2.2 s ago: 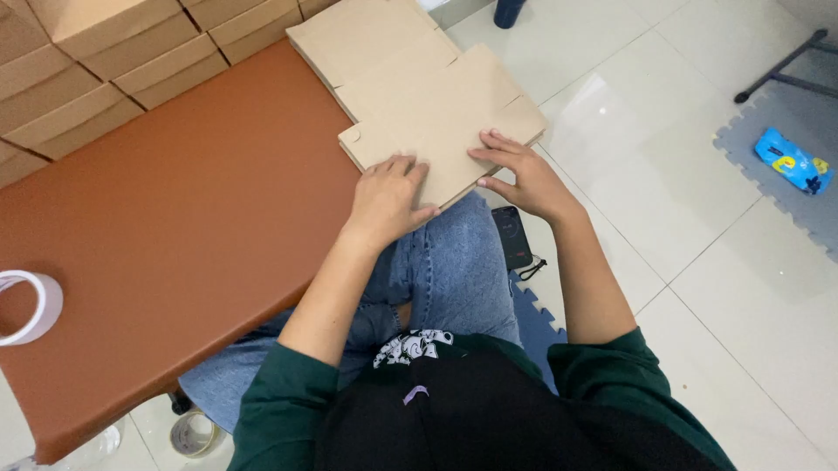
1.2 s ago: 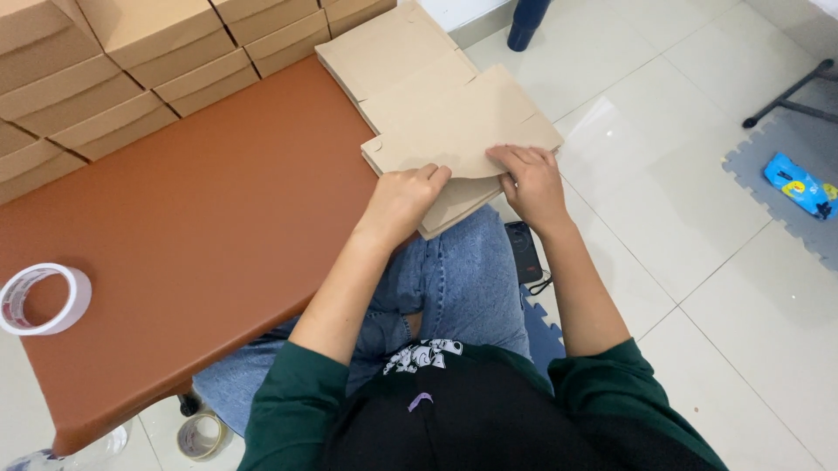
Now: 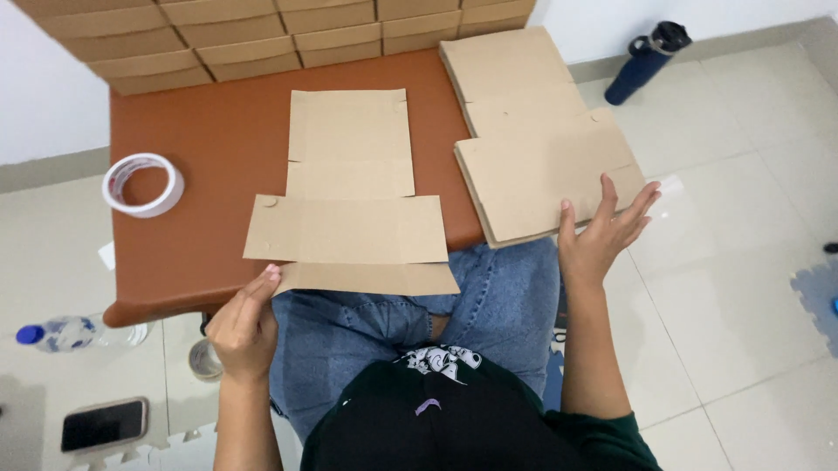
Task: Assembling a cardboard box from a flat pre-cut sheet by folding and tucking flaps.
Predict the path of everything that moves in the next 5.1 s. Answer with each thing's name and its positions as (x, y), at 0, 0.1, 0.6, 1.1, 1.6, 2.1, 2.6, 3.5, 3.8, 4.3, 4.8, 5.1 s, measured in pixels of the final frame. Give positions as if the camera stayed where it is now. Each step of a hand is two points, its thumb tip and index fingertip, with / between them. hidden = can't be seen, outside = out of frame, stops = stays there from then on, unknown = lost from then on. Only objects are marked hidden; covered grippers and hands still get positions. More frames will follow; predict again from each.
flat pre-cut cardboard box sheet: (350, 194) (330, 197) (326, 185) (330, 178) (327, 174) (329, 172) (330, 191) (319, 175) (317, 178) (320, 179) stops
left hand: (263, 281)/(286, 278) (261, 293)/(280, 290) (276, 252)/(266, 234) (278, 239)/(271, 228) (250, 251)/(238, 203) (256, 252)/(273, 223) (289, 289)/(285, 243) (265, 211)/(246, 216) (261, 213)/(255, 206) (229, 225)/(220, 176) (252, 192)/(254, 177) (261, 195)/(254, 178)
right hand: (563, 204)/(601, 178) (511, 218)/(535, 187) (409, 226)/(405, 209) (402, 210)/(395, 195) (264, 300)/(255, 234) (343, 276)/(347, 213) (406, 255)/(395, 211) (396, 179)/(397, 143) (357, 198)/(358, 162) (258, 242)/(248, 188) (283, 252)/(273, 231) (360, 233)/(366, 198)

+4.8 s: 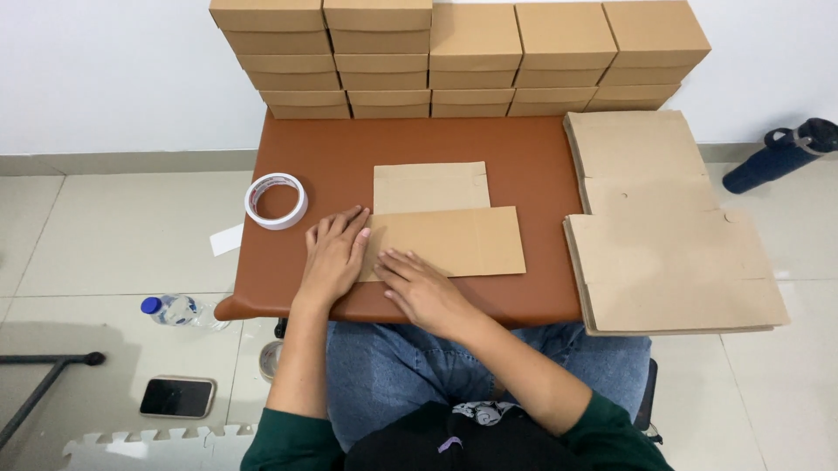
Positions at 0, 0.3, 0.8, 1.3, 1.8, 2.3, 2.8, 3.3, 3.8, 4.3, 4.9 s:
flat pre-cut cardboard box sheet: (436, 229) (435, 234) (407, 254) (408, 249) (450, 244) (447, 244) (453, 242) (488, 237) (473, 238) stops
left hand: (367, 232)/(369, 216) (374, 236)/(369, 217) (384, 304)/(374, 308) (401, 307)/(395, 294) (395, 299)/(376, 273) (387, 294)/(327, 254) (385, 284)/(345, 236) (514, 278)/(481, 210) (476, 258)/(456, 218) (467, 179)/(452, 143) (483, 312)/(477, 267)
right hand: (383, 295)/(376, 271) (458, 293)/(470, 258) (454, 238)/(449, 224) (396, 272)/(416, 225) (524, 247)/(539, 195) (508, 276)/(460, 264) (477, 280)/(457, 262) (521, 249)/(512, 216) (498, 266)/(488, 235) (503, 267)/(496, 227) (527, 262)/(529, 220)

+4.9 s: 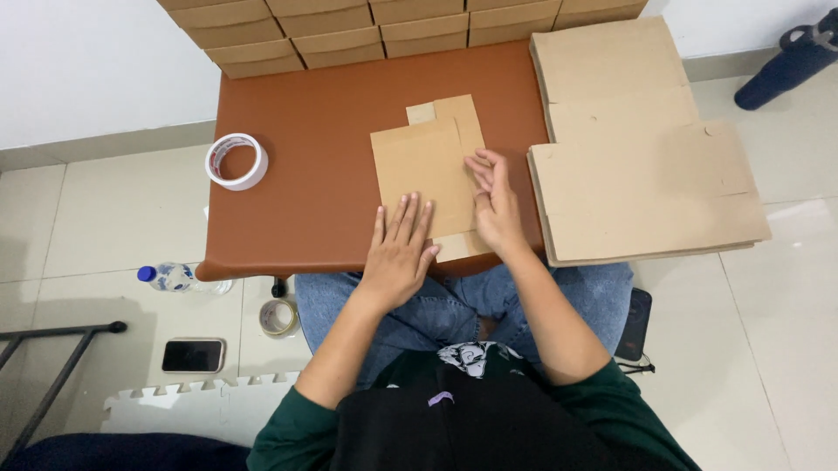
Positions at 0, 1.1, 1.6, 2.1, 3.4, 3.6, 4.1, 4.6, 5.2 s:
flat pre-cut cardboard box sheet: (428, 181) (396, 187) (400, 184) (402, 185) (345, 177) (342, 175) (342, 171) (342, 170) (338, 165)
left hand: (440, 248)/(432, 205) (328, 241)/(297, 209) (350, 241)/(324, 203) (349, 171)/(318, 142) (228, 204)/(222, 182) (302, 213)/(292, 183) (415, 222)/(415, 183) (415, 220)/(428, 193) (366, 254)/(371, 196)
right hand: (483, 195)/(479, 149) (480, 179)/(472, 173) (452, 190)/(451, 183) (449, 192)/(448, 182) (476, 194)/(459, 184) (480, 222)/(449, 191) (465, 204)/(464, 199) (462, 220)/(442, 206) (422, 244)/(405, 200)

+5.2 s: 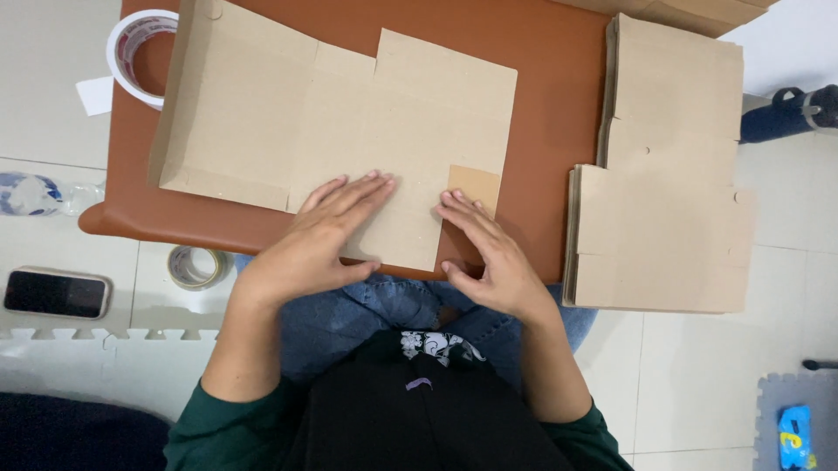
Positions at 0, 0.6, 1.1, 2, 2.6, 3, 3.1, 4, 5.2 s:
flat pre-cut cardboard box sheet: (351, 133) (349, 126) (352, 121) (375, 128) (393, 134) (393, 135) (393, 135) (385, 133) (385, 133)
left hand: (372, 269)/(392, 193) (371, 199)/(378, 158) (359, 190)/(372, 180) (330, 230)/(326, 169) (350, 193)/(348, 166) (325, 198)/(335, 180) (292, 198)/(305, 184) (234, 173)/(233, 146) (207, 183)/(195, 172)
right hand: (441, 266)/(434, 208) (436, 226)/(443, 227) (441, 222)/(410, 206) (399, 207)/(381, 191) (409, 229)/(384, 207) (361, 222)/(352, 203) (345, 231)/(342, 202) (293, 210)/(273, 196) (231, 182)/(231, 164)

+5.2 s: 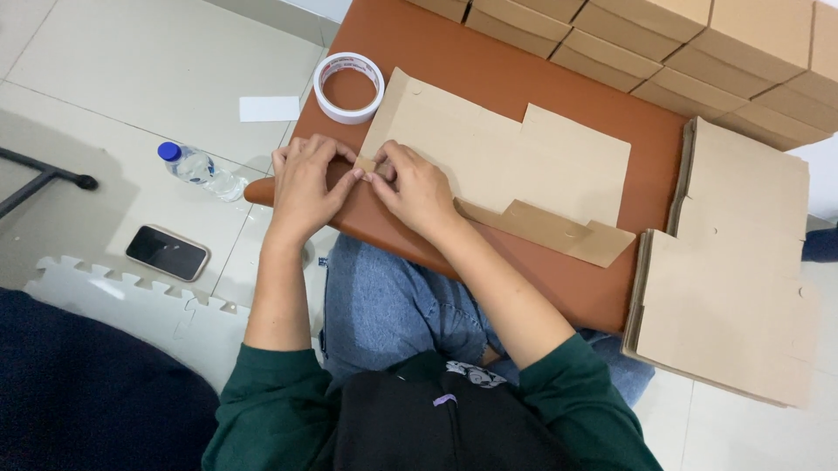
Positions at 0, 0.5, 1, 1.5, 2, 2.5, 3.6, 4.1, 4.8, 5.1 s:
flat pre-cut cardboard box sheet: (498, 167) (497, 169) (520, 168) (535, 188) (522, 188) (522, 187) (517, 185) (514, 183) (514, 215) (512, 218)
left hand: (359, 174)/(355, 164) (342, 165)/(350, 161) (390, 171)/(376, 132) (474, 194)/(458, 140) (524, 265)/(514, 210) (518, 261)/(516, 211) (527, 279)/(520, 200) (524, 276)/(521, 213) (512, 314)/(520, 250) (509, 317)/(520, 255)
right hand: (374, 178)/(378, 166) (354, 172)/(376, 154) (607, 251)/(655, 215) (514, 291)/(522, 279) (576, 302)/(623, 280) (548, 312)/(541, 283) (545, 274)/(540, 243) (544, 225)/(527, 192) (536, 253)/(537, 217) (536, 254)/(537, 216)

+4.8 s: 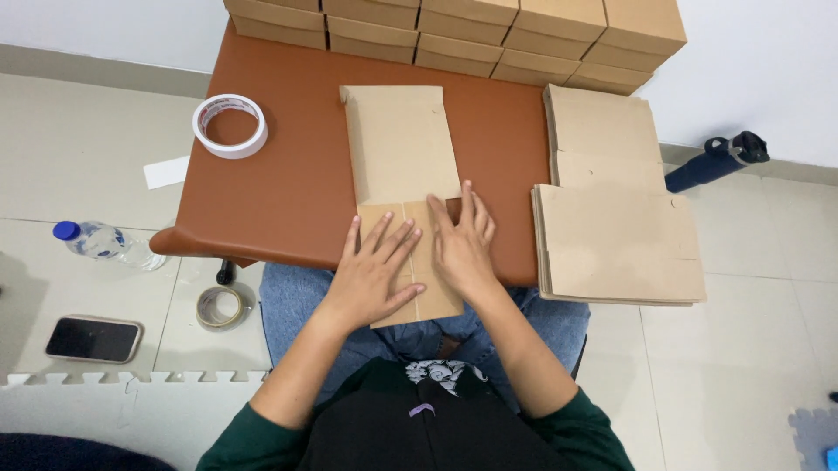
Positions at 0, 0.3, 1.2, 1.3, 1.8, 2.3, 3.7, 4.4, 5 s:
flat pre-cut cardboard box sheet: (407, 201) (404, 205) (401, 202) (400, 202) (399, 202) (397, 203) (401, 200) (388, 204) (387, 194)
left hand: (427, 289)/(420, 231) (425, 292)/(420, 235) (422, 290)/(417, 233) (422, 289)/(417, 234) (420, 288)/(417, 232) (420, 289)/(417, 234) (345, 207)/(371, 186) (345, 233)/(348, 235) (437, 245)/(445, 217)
right hand: (439, 231)/(431, 199) (438, 231)/(427, 197) (433, 179)/(456, 151) (433, 176)/(451, 148) (432, 161)/(417, 136) (425, 135)/(422, 109) (441, 239)/(467, 201) (502, 211)/(494, 191) (496, 266)/(505, 251)

